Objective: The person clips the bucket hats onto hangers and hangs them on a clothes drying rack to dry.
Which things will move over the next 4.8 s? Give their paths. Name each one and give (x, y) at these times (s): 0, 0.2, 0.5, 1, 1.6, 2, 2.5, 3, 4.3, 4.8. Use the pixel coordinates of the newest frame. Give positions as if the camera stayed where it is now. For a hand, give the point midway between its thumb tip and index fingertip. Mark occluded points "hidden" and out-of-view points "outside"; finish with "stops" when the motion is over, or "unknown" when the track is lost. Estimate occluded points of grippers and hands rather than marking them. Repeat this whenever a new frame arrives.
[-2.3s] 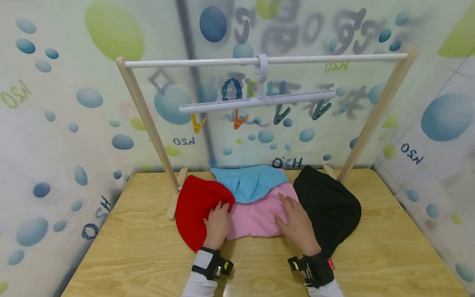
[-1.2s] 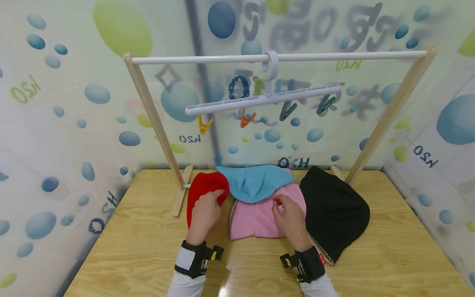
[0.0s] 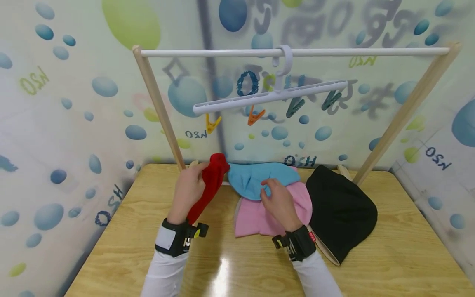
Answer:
red bucket hat: (211, 181) (211, 178) (211, 176) (210, 172) (211, 171) (210, 172) (207, 175) (210, 179) (203, 174) (196, 171)
white hanger with colored clips: (277, 95) (277, 95) (277, 95) (277, 95) (277, 95) (278, 96) (290, 98) (289, 98) (275, 94) (271, 95)
left hand: (201, 170) (201, 165) (200, 162) (199, 157) (198, 155) (199, 155) (194, 158) (202, 161) (190, 154) (181, 152)
right hand: (257, 187) (255, 182) (249, 173) (238, 148) (220, 125) (216, 129) (218, 131) (214, 129) (216, 141) (224, 178)

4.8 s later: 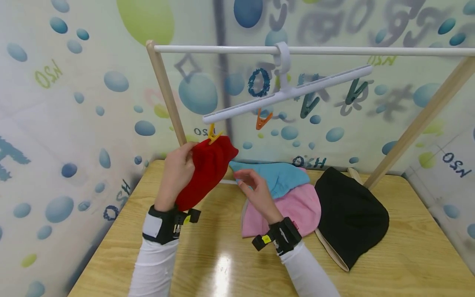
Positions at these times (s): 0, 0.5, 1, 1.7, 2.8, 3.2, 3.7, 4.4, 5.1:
red bucket hat: (206, 169) (201, 169) (194, 170) (195, 172) (206, 175) (214, 178) stops
white hanger with colored clips: (285, 94) (273, 89) (260, 92) (248, 84) stops
left hand: (191, 150) (184, 149) (177, 151) (177, 158) (184, 152) (192, 150) (211, 156) (233, 176) (242, 185)
right hand: (233, 178) (242, 189) (250, 195) (252, 202) (257, 205) (260, 206) (263, 207) (269, 208) (272, 208)

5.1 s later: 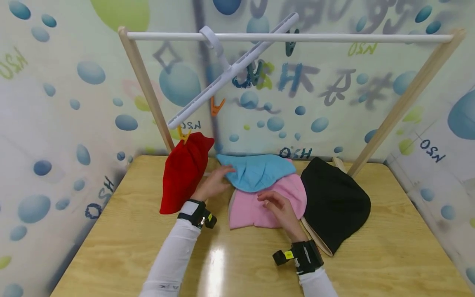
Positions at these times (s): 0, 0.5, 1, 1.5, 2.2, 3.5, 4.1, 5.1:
light blue bucket hat: (257, 171) (257, 171) (258, 168) (261, 161) (252, 157) (221, 155) (216, 157) (214, 158)
left hand: (229, 178) (230, 175) (234, 168) (243, 157) (239, 145) (206, 137) (200, 138) (199, 139)
right hand: (258, 200) (259, 201) (263, 201) (266, 202) (266, 203) (253, 184) (249, 168) (239, 139)

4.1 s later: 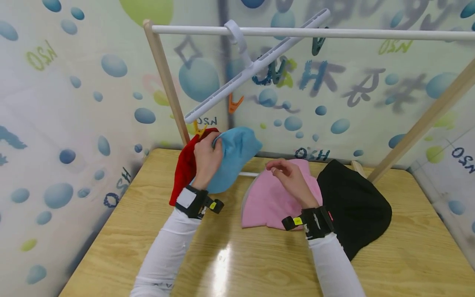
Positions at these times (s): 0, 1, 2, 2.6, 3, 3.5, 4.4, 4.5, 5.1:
light blue bucket hat: (234, 155) (232, 156) (229, 157) (227, 155) (232, 150) (236, 146) (233, 143) stops
left hand: (218, 135) (216, 137) (212, 137) (212, 135) (216, 128) (220, 125) (216, 120) (216, 120) (216, 125)
right hand: (266, 168) (257, 138) (239, 101) (238, 103) (233, 100) (230, 99) (229, 99) (230, 99) (240, 100)

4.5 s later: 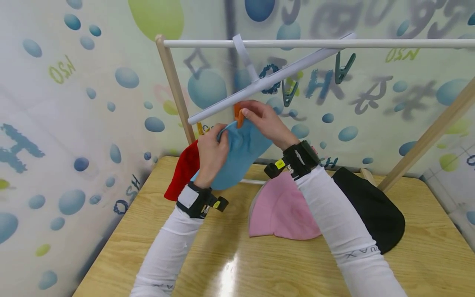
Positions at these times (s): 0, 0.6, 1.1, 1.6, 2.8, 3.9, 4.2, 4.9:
pink bucket hat: (284, 208) (284, 208) (284, 208) (284, 208) (284, 208) (292, 201) (282, 200) (278, 198)
left hand: (224, 128) (224, 132) (224, 133) (216, 134) (250, 187) (279, 230) (269, 228) (283, 231)
right hand: (237, 107) (246, 108) (282, 115) (311, 126) (334, 174) (336, 197) (333, 197) (323, 197)

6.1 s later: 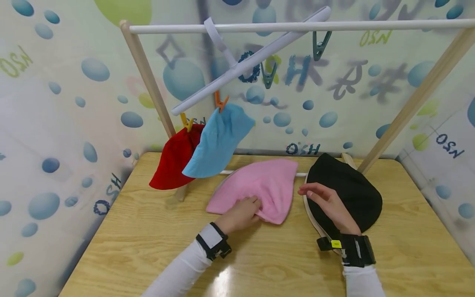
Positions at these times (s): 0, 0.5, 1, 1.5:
pink bucket hat: (258, 190) (254, 187) (250, 186) (244, 187)
left hand: (256, 213) (252, 206) (246, 205) (235, 205)
right hand: (300, 190) (291, 168) (284, 129) (277, 76)

